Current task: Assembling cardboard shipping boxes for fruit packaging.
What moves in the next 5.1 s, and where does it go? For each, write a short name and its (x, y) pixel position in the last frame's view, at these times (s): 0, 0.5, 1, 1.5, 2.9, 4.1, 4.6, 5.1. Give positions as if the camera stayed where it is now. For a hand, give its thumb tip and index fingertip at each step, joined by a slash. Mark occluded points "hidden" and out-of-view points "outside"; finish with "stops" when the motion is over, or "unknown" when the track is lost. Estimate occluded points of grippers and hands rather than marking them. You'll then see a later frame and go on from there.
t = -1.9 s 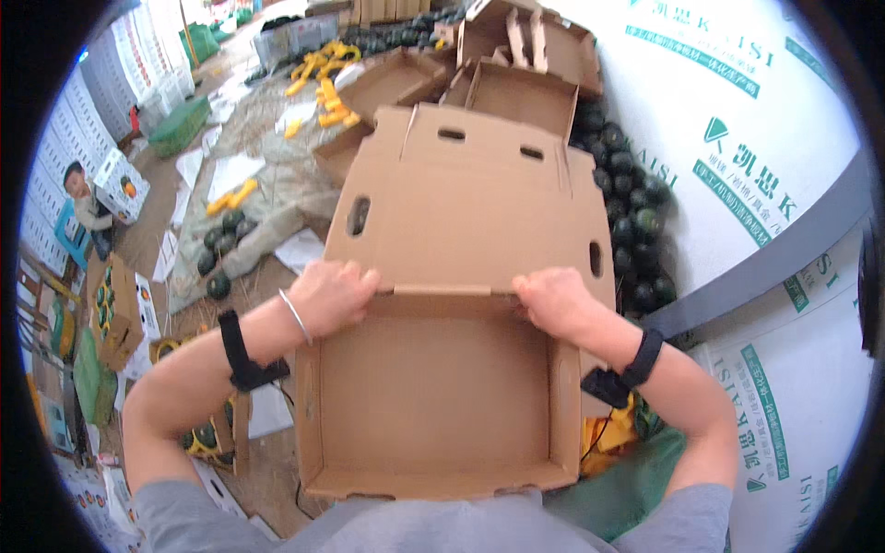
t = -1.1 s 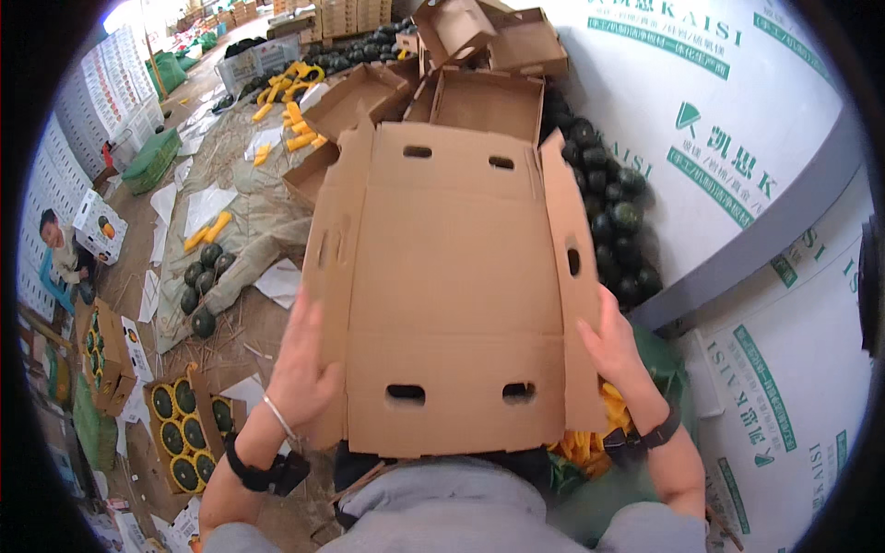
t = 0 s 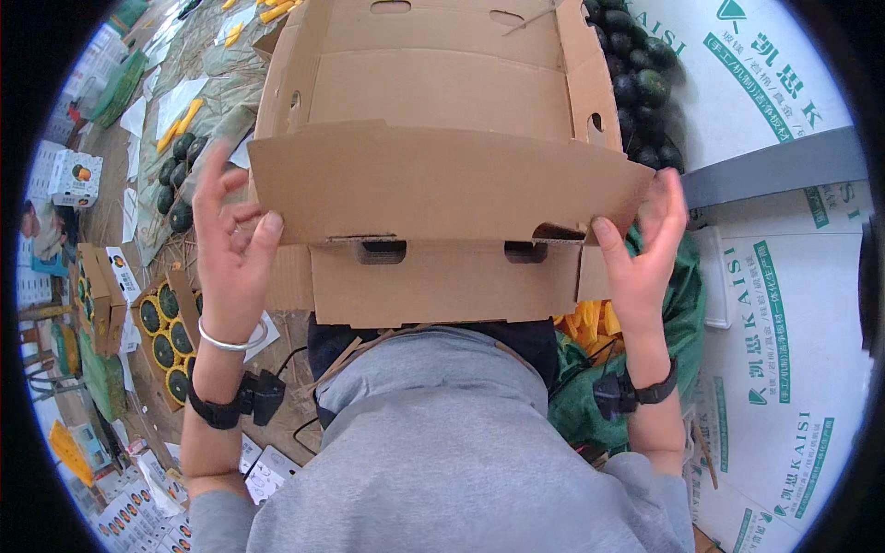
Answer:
brown cardboard tray box: (440, 124) (454, 157) (454, 139) (431, 125) (406, 290) hidden hidden hidden
brown cardboard tray box: hidden hidden hidden hidden (435, 39) (448, 101) (444, 102) (429, 148)
left hand: (265, 212)/(243, 149) (335, 272)/(349, 248) (329, 235)/(362, 174) (466, 259)/(472, 245) (232, 169)/(249, 134) (307, 204)/(264, 143) (295, 155)/(285, 127) (249, 277)/(244, 248)
right hand: (606, 217)/(661, 170) (559, 262)/(539, 250) (565, 322)/(536, 291) (528, 264)/(520, 247) (603, 109)/(578, 91) (608, 195)/(638, 158) (623, 167)/(629, 160) (605, 244)/(611, 215)

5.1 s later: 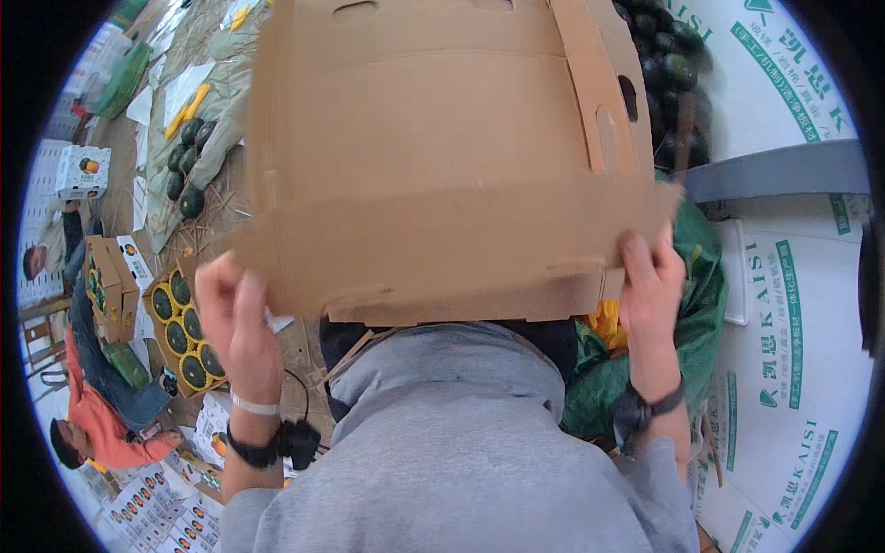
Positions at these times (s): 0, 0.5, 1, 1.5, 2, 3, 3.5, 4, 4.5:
brown cardboard tray box: (436, 138) (425, 174) (382, 261) (402, 270) (412, 157) hidden hidden hidden hidden
brown cardboard tray box: hidden hidden outside outside outside (464, 93) (437, 104) (445, 78) outside
left hand: (251, 281)/(244, 250) (357, 330)/(379, 297) (185, 159)/(228, 141) (171, 182)/(212, 158) (222, 97)/(198, 32) (381, 192)/(392, 146) (336, 313)/(322, 294) (404, 206)/(397, 150) (128, 134)/(145, 49)
right hand: (621, 237)/(628, 205) (562, 285)/(540, 262) (584, 242)/(565, 183) (584, 89)/(557, 71) (562, 34)/(564, 20) (620, 188)/(584, 148) (635, 264)/(628, 232) (567, 214)/(549, 179) (611, 136)/(627, 151)

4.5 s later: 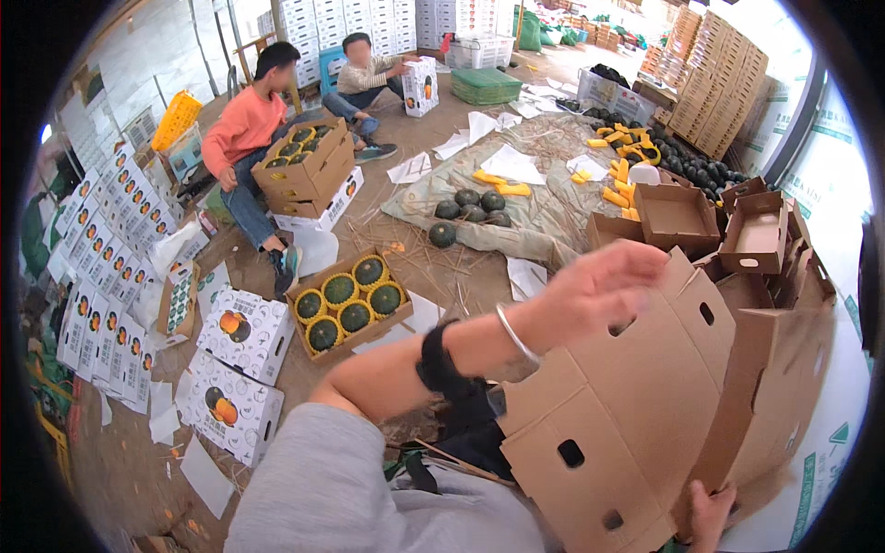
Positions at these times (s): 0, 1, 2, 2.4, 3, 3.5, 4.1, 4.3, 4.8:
brown cardboard tray box: (767, 401) (568, 463) (801, 313) stops
brown cardboard tray box: (629, 401) (629, 401) (686, 407) (684, 428) (656, 459) (666, 441) (776, 505) (593, 434) (568, 458)
left hand: (646, 298)/(663, 255) (603, 364)/(608, 363) (542, 371)/(558, 317) (566, 417)/(613, 402) (495, 406)/(520, 381) (546, 453)/(549, 442) (612, 255)/(632, 223) (571, 265)/(592, 279) (581, 312)/(594, 308)
right hand: (692, 486)/(690, 499) (690, 482)/(680, 476) (643, 522)/(675, 519) (623, 499)/(636, 474) outside (606, 529)/(608, 518) (699, 533)/(702, 533) outside/(556, 539) (687, 477)/(681, 452)

